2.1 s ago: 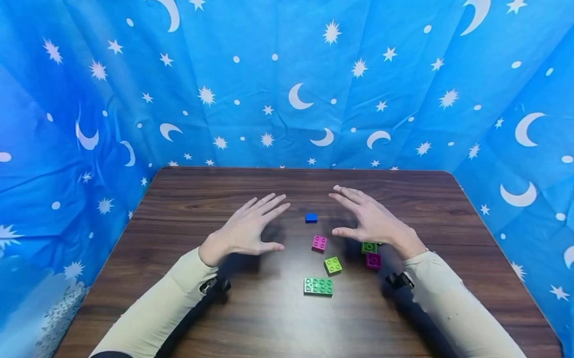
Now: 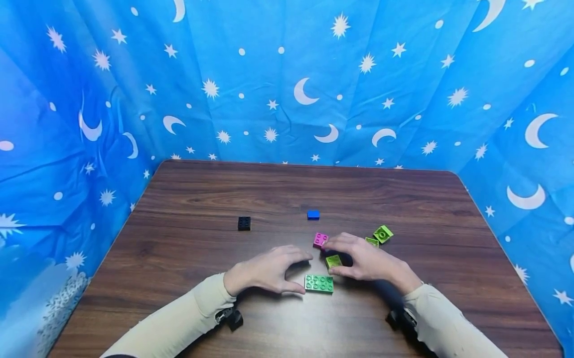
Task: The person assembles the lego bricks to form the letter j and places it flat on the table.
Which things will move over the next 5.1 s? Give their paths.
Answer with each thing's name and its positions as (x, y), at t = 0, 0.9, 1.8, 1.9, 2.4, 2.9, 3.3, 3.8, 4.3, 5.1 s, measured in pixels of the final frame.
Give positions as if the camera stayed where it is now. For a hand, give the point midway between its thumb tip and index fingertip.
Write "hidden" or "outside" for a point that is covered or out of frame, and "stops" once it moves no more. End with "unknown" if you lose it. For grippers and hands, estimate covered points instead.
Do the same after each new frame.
green 2x4 lego brick: (319, 283) (319, 283) (316, 275) (315, 273) (313, 264) (310, 254) (309, 248) stops
pink 2x2 lego brick: (320, 241) (320, 241) (320, 241) (320, 241) (321, 240) (318, 234) (316, 229) stops
left hand: (313, 274) (315, 285) (311, 276) (311, 275) (309, 265) (305, 255) (305, 247) stops
right hand: (329, 259) (326, 280) (323, 276) (323, 275) (321, 265) (318, 254) (318, 248) (321, 241) (321, 230) (320, 228)

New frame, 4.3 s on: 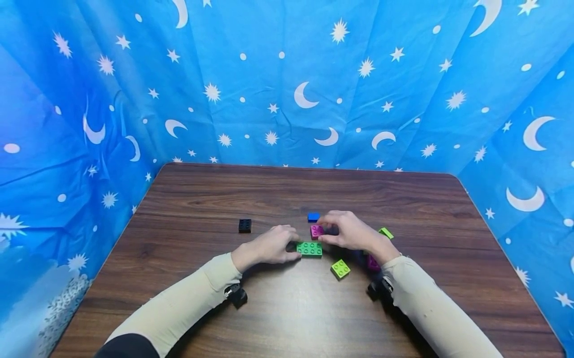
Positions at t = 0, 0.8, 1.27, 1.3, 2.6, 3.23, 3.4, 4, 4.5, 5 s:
pink 2x2 lego brick: (317, 231) (317, 231) (316, 233) (316, 233) (319, 234) (322, 235) (322, 237) (324, 243) stops
right hand: (321, 232) (320, 230) (320, 232) (320, 232) (321, 233) (325, 235) (326, 238) (328, 245) stops

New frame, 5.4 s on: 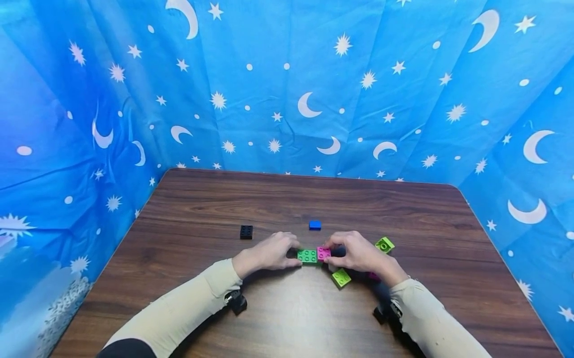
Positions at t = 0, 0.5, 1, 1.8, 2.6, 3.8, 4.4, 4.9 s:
left hand: (306, 256) (306, 257) (306, 256) (307, 257) (306, 252) (277, 231) (267, 227) (261, 227)

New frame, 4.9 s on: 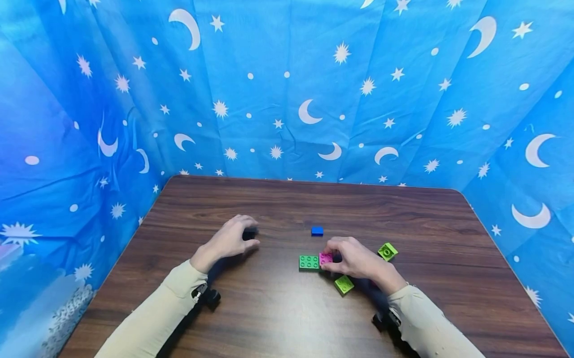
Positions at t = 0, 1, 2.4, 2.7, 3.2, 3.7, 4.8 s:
black 2x2 lego brick: (248, 236) (247, 236) (256, 236) (258, 237) (265, 240) (270, 243) (287, 249)
left hand: (263, 232) (259, 237) (267, 236) (271, 238) (276, 240) (281, 243) (299, 250)

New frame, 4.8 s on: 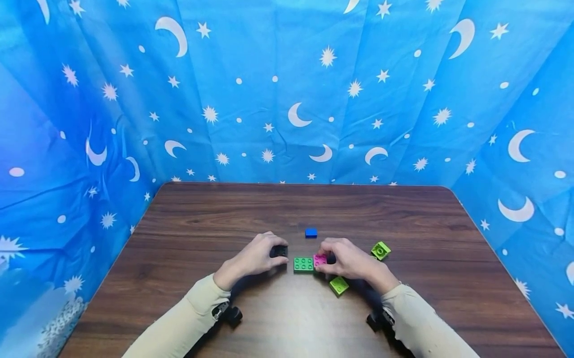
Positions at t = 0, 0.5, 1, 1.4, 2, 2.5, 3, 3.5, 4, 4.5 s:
black 2x2 lego brick: (280, 252) (287, 256) (290, 257) stops
left hand: (292, 252) (299, 256) (303, 257) (305, 259) stops

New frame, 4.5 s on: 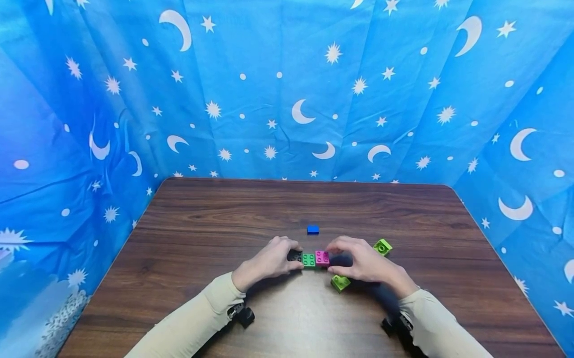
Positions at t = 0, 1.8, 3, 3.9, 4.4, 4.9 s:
lime green 2x2 lego brick: (340, 281) (341, 281) (340, 283) (339, 279) (338, 273) (336, 268)
right hand: (330, 261) (337, 279) (338, 283) (337, 278) (337, 274) (335, 269)

